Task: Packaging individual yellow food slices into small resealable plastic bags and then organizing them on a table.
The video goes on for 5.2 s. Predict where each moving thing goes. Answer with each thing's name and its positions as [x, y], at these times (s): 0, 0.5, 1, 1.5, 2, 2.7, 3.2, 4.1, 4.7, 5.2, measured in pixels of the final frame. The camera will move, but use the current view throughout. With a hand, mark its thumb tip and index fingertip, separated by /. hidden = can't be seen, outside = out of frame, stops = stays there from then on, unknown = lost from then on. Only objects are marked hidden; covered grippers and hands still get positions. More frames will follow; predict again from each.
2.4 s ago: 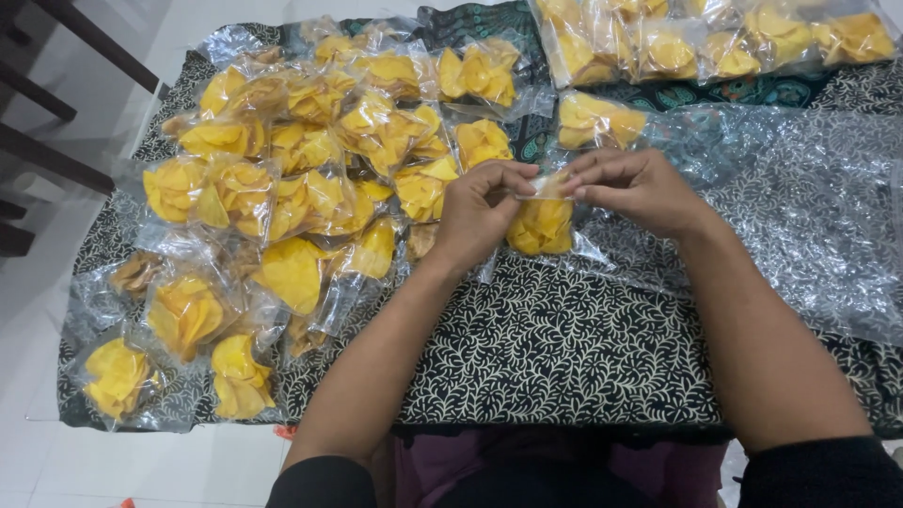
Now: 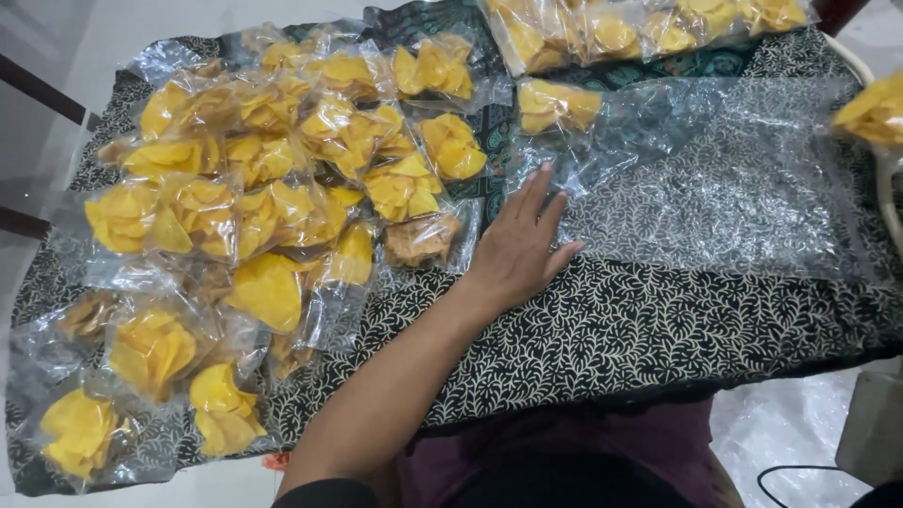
small bag of yellow chips: hidden hidden [678, 187] [603, 181] [551, 163] [529, 159] [535, 154] [546, 148] stops
large clear plastic bag: [691, 176] [699, 170] [697, 172] [693, 150] [699, 143] [693, 139] [695, 134] [696, 171] [696, 173] [702, 149]
left hand: [587, 245]/[565, 196] [587, 243]/[565, 203] [597, 271]/[602, 213] [600, 242]/[599, 238] [606, 241]/[606, 229] [590, 214]/[567, 167] [581, 211]/[560, 175] [586, 230]/[556, 197] [599, 247]/[564, 208] [599, 249]/[564, 211]

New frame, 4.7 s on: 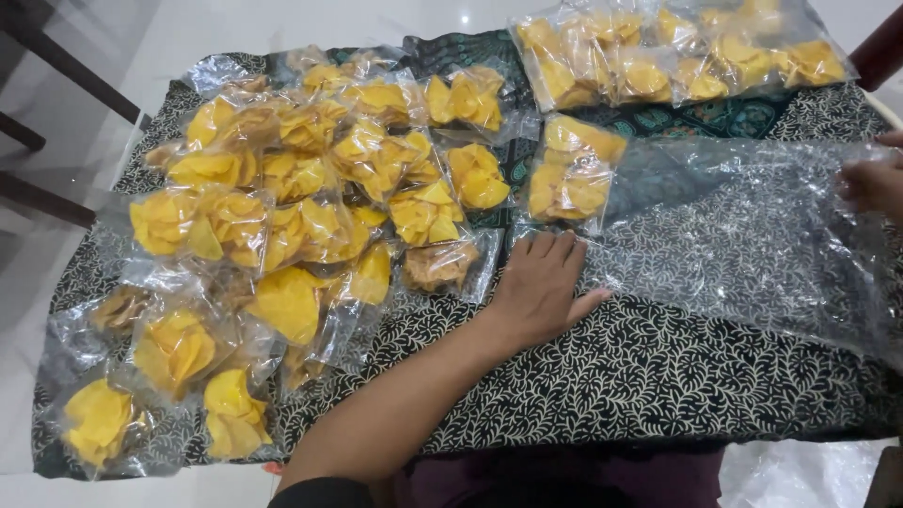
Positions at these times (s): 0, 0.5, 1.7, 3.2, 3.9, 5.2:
small bag of yellow chips: [468, 102] [468, 102] [599, 204] [576, 265] [574, 272] [569, 278]
large clear plastic bag: [713, 233] [734, 247] stops
left hand: [610, 294]/[578, 250] [610, 295]/[579, 253] [595, 285]/[580, 250] [569, 234]/[557, 229] [569, 234]/[566, 221] [548, 221]/[555, 204]
right hand: [847, 160]/[880, 136] [732, 144]/[766, 118] [625, 127]/[622, 49] [591, 240]/[586, 233] [581, 232]/[580, 230] [586, 225]/[578, 207]

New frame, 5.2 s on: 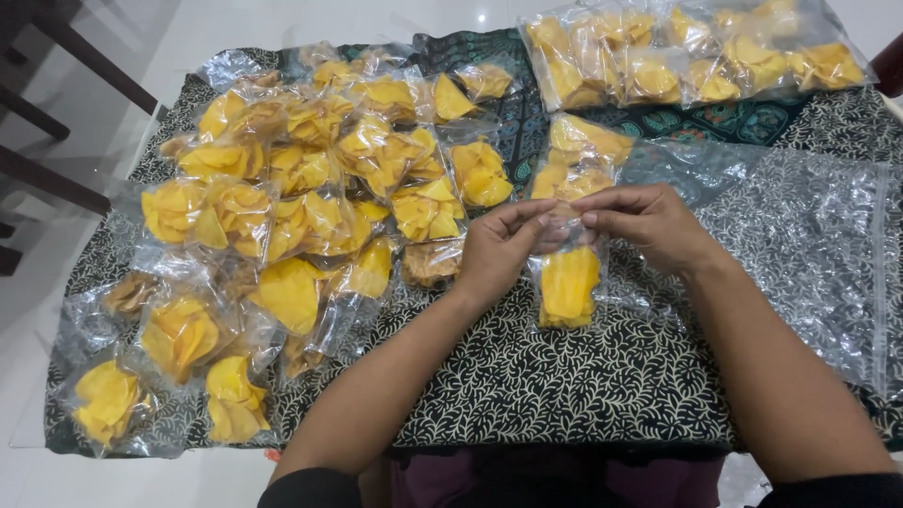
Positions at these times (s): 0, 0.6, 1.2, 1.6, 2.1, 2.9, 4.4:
small bag of yellow chips: [569, 277] [571, 272] [571, 273] [572, 274] [571, 273] [565, 243] [581, 195]
left hand: [547, 218]/[556, 201] [540, 221]/[553, 210] [553, 223]/[554, 208] [553, 226]/[553, 202] [551, 228]/[558, 211] [567, 254]/[557, 224] [568, 220]/[567, 199]
right hand: [588, 224]/[580, 205] [597, 219]/[587, 209] [594, 227]/[582, 213] [587, 230]/[578, 205] [583, 236]/[575, 216] [589, 206]/[586, 198] [589, 197]/[594, 200]

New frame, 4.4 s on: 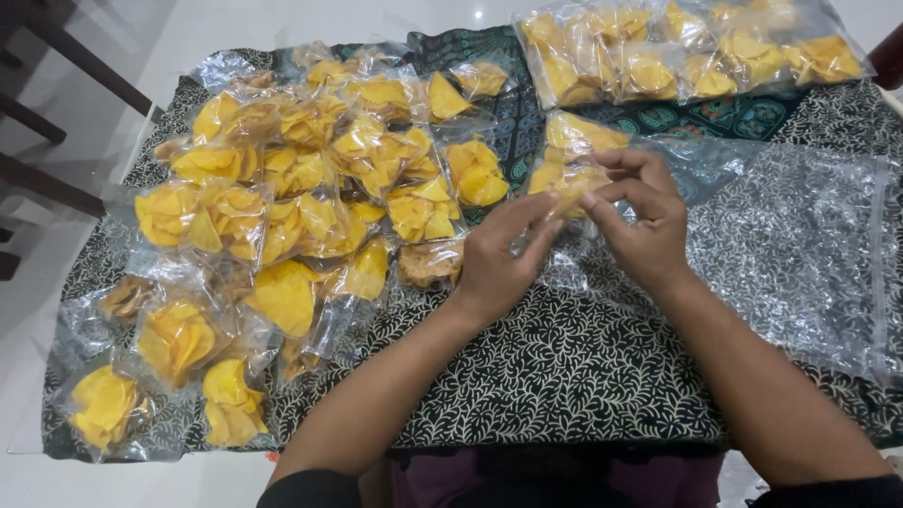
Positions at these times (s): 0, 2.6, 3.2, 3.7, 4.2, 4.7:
small bag of yellow chips: [576, 195] [822, 267] [665, 261] [594, 256] [574, 249] [557, 247]
large clear plastic bag: [731, 243] [699, 228] [713, 228] [709, 249] [712, 260] [708, 264]
left hand: [562, 220]/[562, 199] [580, 277]/[558, 225] [577, 257]/[560, 208] [572, 245]/[556, 204] [589, 271]/[569, 209] [590, 277]/[573, 208]
right hand: [584, 196]/[589, 199] [865, 253]/[860, 257] [718, 261]/[698, 257] [643, 261]/[614, 263] [597, 254]/[594, 258] [572, 237]/[576, 245]

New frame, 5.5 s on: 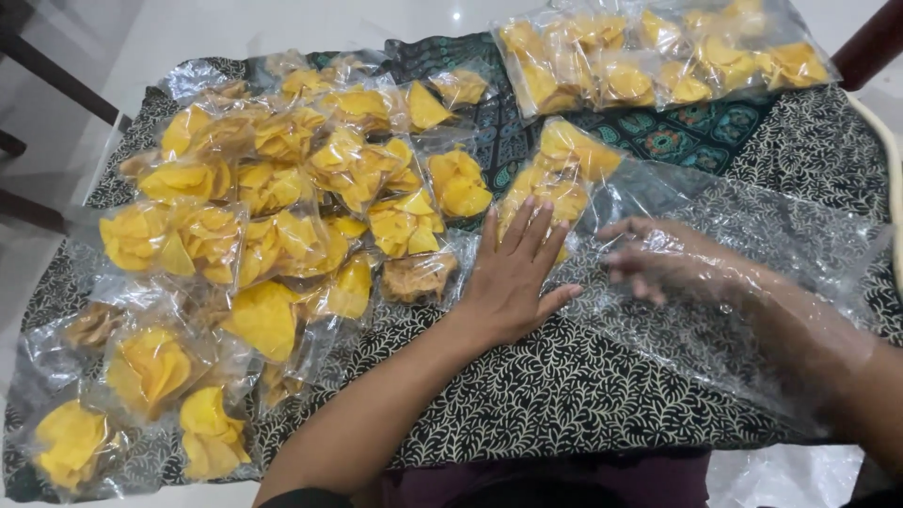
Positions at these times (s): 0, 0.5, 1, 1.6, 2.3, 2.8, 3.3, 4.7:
small bag of yellow chips: [553, 250] hidden hidden [552, 268] [523, 265] [523, 265] [523, 265] hidden
small bag of yellow chips: [459, 183] [459, 183] [459, 183] [459, 183] [458, 181] [460, 141] [556, 186] [544, 287]
large clear plastic bag: [691, 282] [695, 268] [699, 274] [686, 226] stops
left hand: [582, 288]/[566, 223] [585, 292]/[567, 226] [585, 291]/[565, 223] [603, 310]/[572, 247] [616, 338]/[596, 303] [604, 341]/[592, 324] [557, 245]/[544, 226] [526, 235]/[527, 208]

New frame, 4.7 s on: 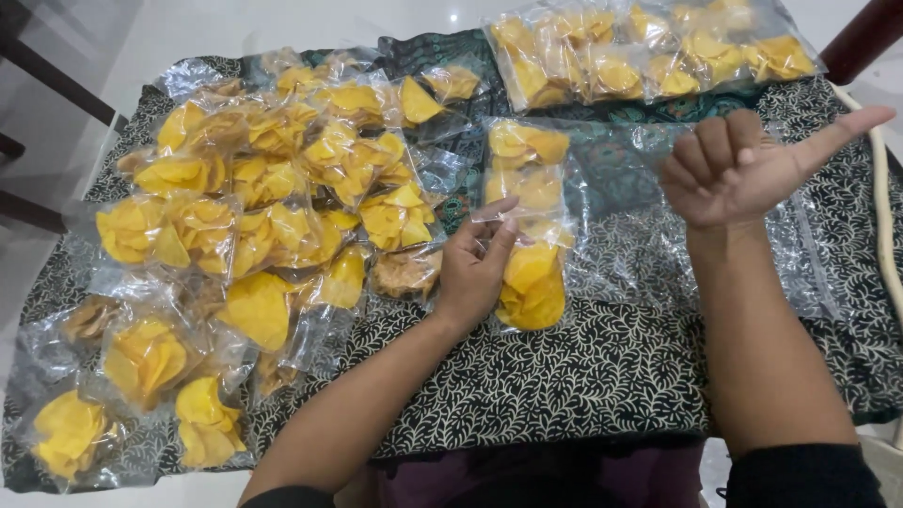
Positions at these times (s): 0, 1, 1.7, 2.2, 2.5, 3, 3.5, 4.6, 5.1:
small bag of yellow chips: [532, 278] [531, 277] [540, 276] [539, 276] [537, 277] [534, 269] [533, 267] [534, 257] [533, 258]
left hand: [512, 225]/[514, 199] [506, 217]/[520, 198] [498, 224]/[512, 194] [483, 215]/[516, 214] [461, 202]/[513, 221] [512, 227]/[506, 189] [507, 224]/[504, 188] [515, 227]/[515, 203] [509, 222]/[515, 205]
right hand: [858, 128]/[746, 173] [529, 219]/[519, 206] [547, 205]/[532, 194] [541, 216]/[529, 209] [556, 206]/[527, 209] [539, 229]/[531, 207] [536, 233]/[527, 204] [541, 219]/[533, 202] [541, 220]/[532, 197]

